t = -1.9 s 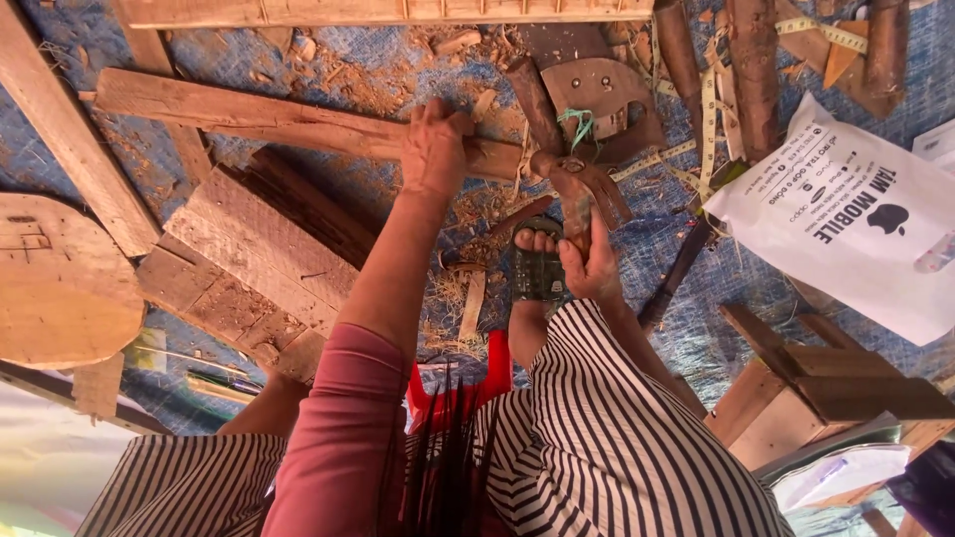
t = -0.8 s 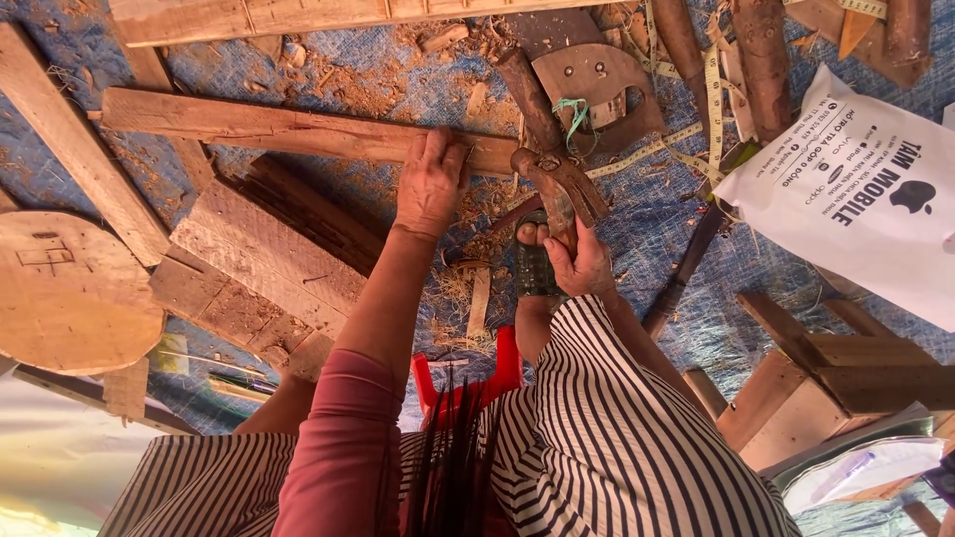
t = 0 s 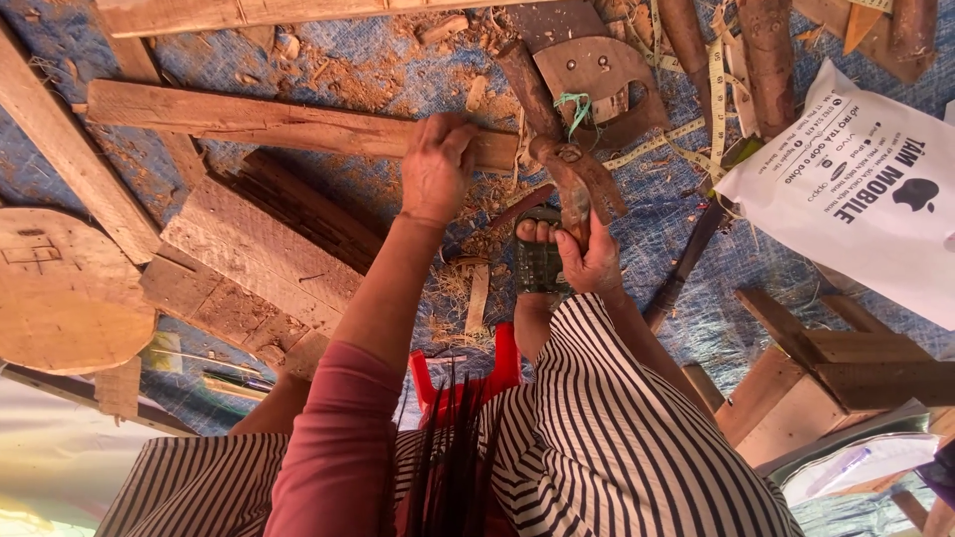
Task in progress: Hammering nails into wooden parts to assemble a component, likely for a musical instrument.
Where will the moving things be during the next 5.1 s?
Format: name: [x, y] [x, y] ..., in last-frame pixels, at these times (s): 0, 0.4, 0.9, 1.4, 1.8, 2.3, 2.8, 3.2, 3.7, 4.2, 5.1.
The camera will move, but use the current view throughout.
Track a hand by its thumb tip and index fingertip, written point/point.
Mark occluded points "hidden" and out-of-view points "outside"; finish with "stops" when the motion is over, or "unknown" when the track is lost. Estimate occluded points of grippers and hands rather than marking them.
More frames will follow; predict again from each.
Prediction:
claw hammer with wooden handle: [575, 188] [580, 187] [551, 192] [555, 194] [560, 191] [565, 191] [556, 189] [537, 180] [527, 187] [517, 186] [524, 182]
narrow cracked wooden plank: [304, 127] [294, 132] [305, 127] [300, 123] [300, 123] [300, 123] [300, 123] [299, 132] [293, 152] [294, 151] [286, 142]
left hand: [473, 136]/[474, 137] [478, 122]/[483, 118] [463, 159]/[464, 153] [470, 181]/[459, 182] [461, 180]/[460, 182] [466, 176]/[467, 164] [474, 146]/[473, 147] [455, 138]/[452, 142] [469, 160]/[454, 156] [464, 158]/[452, 153] [457, 154]/[450, 147]
right hand: [555, 237]/[589, 193] [563, 235]/[586, 188] [538, 238]/[561, 196] [542, 239]/[568, 197] [547, 237]/[578, 193] [549, 238]/[584, 193] [541, 232]/[569, 188] [528, 229]/[552, 185] [520, 239]/[543, 194] [508, 239]/[527, 199] [505, 227]/[523, 189]

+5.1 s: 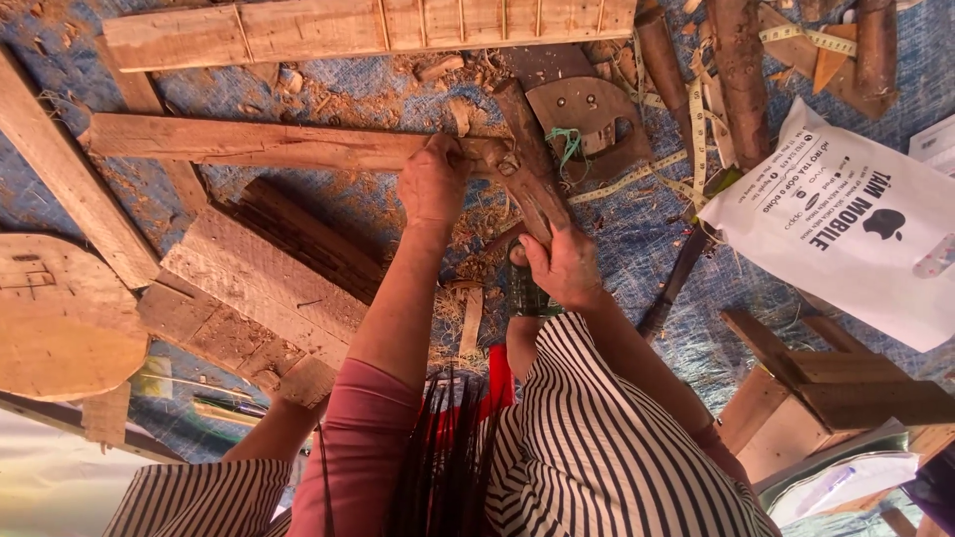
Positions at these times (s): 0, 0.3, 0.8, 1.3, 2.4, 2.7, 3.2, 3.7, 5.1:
claw hammer with wooden handle: [533, 194] [532, 192] [549, 189] [528, 204] [558, 205] [552, 203] [543, 215] [533, 206] [498, 193]
narrow cracked wooden plank: [298, 146] [301, 147] [303, 144] [301, 156] [282, 157] [282, 157] [282, 157] [269, 157] [277, 153]
left hand: [466, 164]/[459, 157] [462, 163]/[461, 161] [469, 154]/[465, 159] [467, 169]/[464, 168] [295, 275]/[305, 271] [319, 275]/[316, 272] [412, 197]/[409, 186] [432, 159]/[438, 146] [445, 148]/[443, 151]
right hand: [512, 239]/[531, 201] [518, 240]/[535, 203] [532, 234]/[558, 188] [526, 254]/[549, 210] [548, 250]/[575, 207] [528, 248]/[560, 208] [528, 255]/[557, 216] [527, 253]/[549, 213] [495, 236]/[514, 191]

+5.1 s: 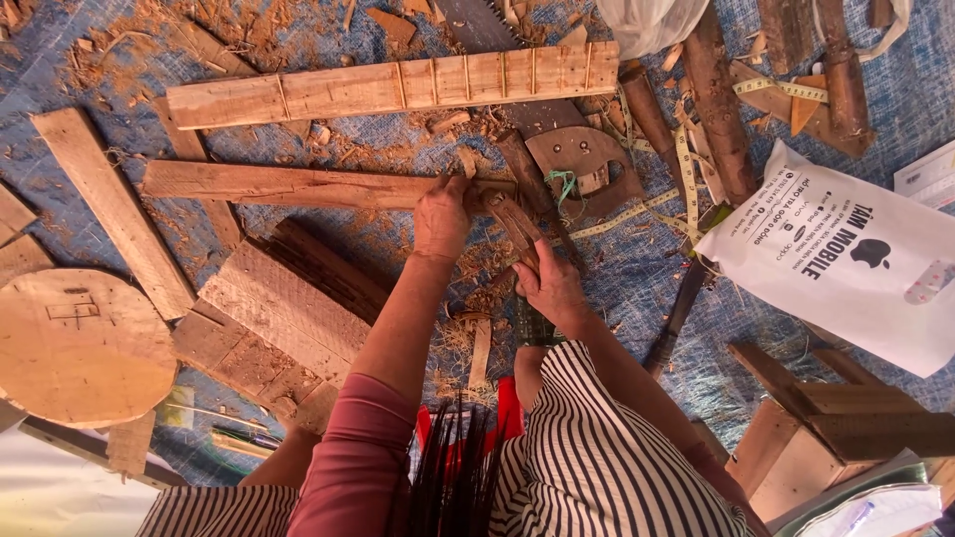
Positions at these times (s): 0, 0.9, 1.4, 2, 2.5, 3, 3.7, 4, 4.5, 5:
claw hammer with wooden handle: [516, 228] [515, 232] [532, 233] [538, 232] [540, 231] [543, 235] [520, 220] [519, 223] [507, 215] [510, 223]
narrow cracked wooden plank: [328, 188] [319, 202] [320, 204] [325, 201] [327, 199] [327, 199] [327, 201] [322, 199] [318, 195] [319, 206]
left hand: [469, 189]/[466, 192] [470, 204]/[463, 198] [458, 205]/[458, 205] [460, 205]/[464, 205] [468, 236]/[470, 238] [476, 219]/[476, 226] [466, 196]/[470, 198] [468, 193]/[471, 195] [465, 192]/[468, 192] [460, 205]/[456, 201]
right hand: [514, 267]/[531, 226] [513, 266]/[530, 224] [527, 271]/[544, 230] [527, 274]/[549, 234] [528, 273]/[550, 231] [536, 276]/[555, 235] [514, 260]/[534, 220] [504, 259]/[522, 226] [509, 257]/[522, 224] [503, 264]/[521, 226]

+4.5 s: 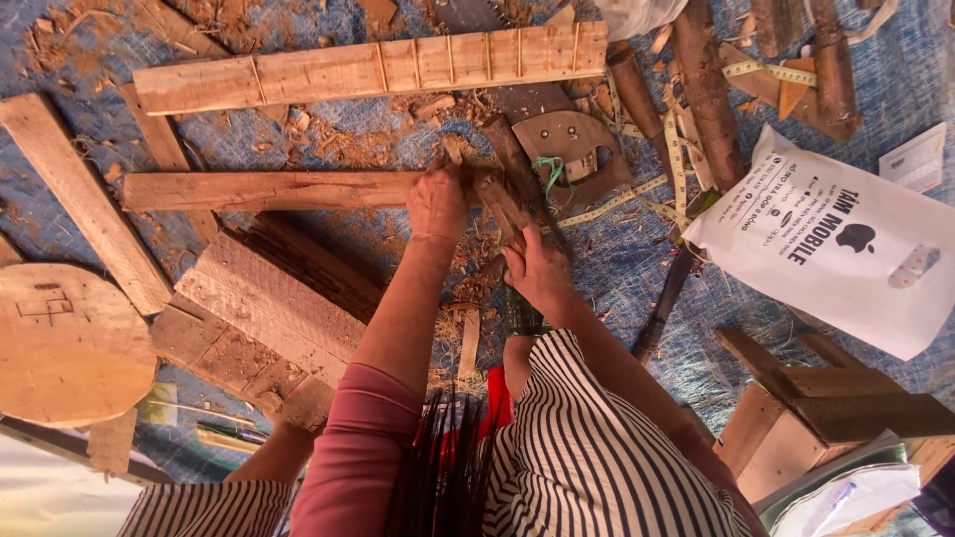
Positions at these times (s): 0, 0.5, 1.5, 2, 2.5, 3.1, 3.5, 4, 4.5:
claw hammer with wooden handle: [503, 209] [507, 217] [524, 229] [521, 227] [523, 228] [512, 215] [523, 216] [512, 224] [506, 223]
left hand: [460, 185]/[464, 185] [455, 198]/[451, 194] [450, 195]/[445, 199] [451, 196]/[449, 197] [450, 194]/[454, 196] [454, 197]/[453, 198] [448, 194]/[448, 191] [444, 202]/[448, 199] [444, 195]/[449, 189]
right hand: [505, 251]/[519, 218] [500, 259]/[518, 219] [518, 270]/[532, 232] [516, 271]/[536, 230] [519, 270]/[537, 230] [508, 258]/[531, 213] [516, 259]/[539, 216] [492, 270]/[513, 225] [493, 275]/[521, 234]

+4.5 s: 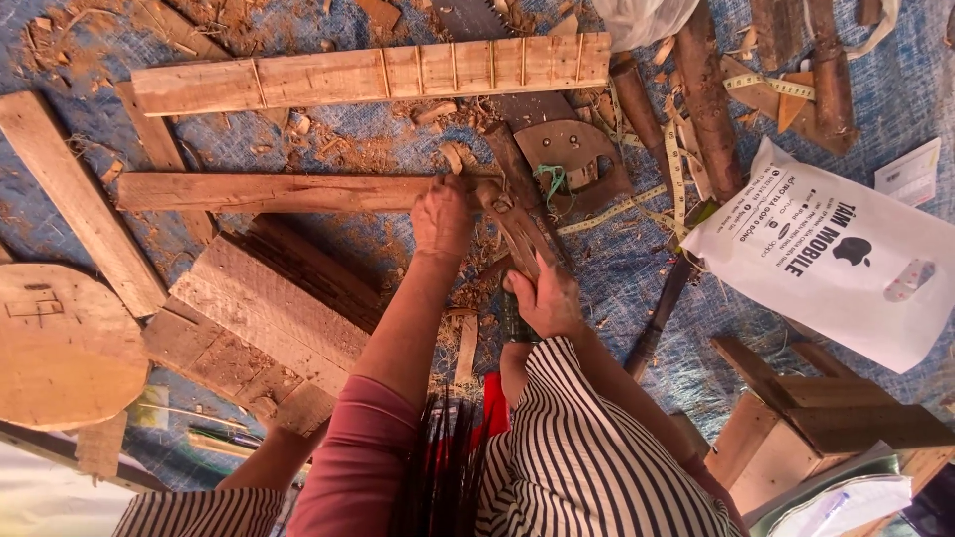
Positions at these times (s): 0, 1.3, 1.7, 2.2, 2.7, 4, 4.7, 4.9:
claw hammer with wooden handle: [515, 228] [517, 221] [527, 224] [506, 224] [511, 231] [610, 282] [601, 273] [601, 273]
left hand: [453, 200]/[457, 194] [459, 197]/[459, 197] [470, 199]/[464, 200] [461, 195]/[468, 196] [462, 197]/[463, 198] [466, 207]/[465, 200] [484, 172]/[481, 169] [495, 181]/[482, 163]
right hand: [501, 280]/[529, 240] [502, 268]/[518, 228] [531, 272]/[547, 233] [505, 262]/[519, 231] [509, 266]/[517, 229] [615, 311]/[642, 287] [558, 245]/[545, 224] [516, 261]/[508, 243]

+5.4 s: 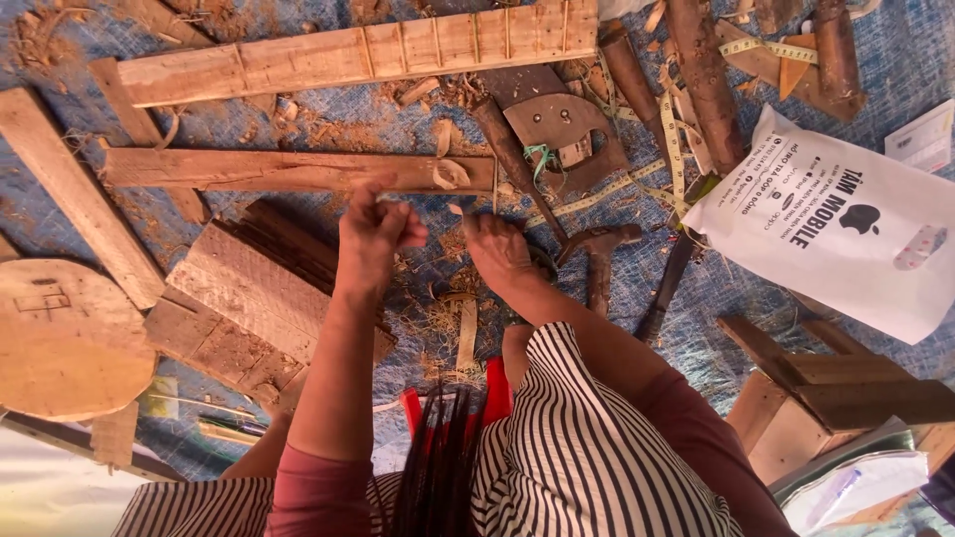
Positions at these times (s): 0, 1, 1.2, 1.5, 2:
left hand: [403, 204]/[398, 183] [378, 321]/[386, 304] [359, 345]/[348, 311] [368, 402]/[336, 314] outside/[411, 481]
right hand: [474, 226]/[473, 211] [595, 275]/[607, 232] [676, 300]/[669, 265] outside outside

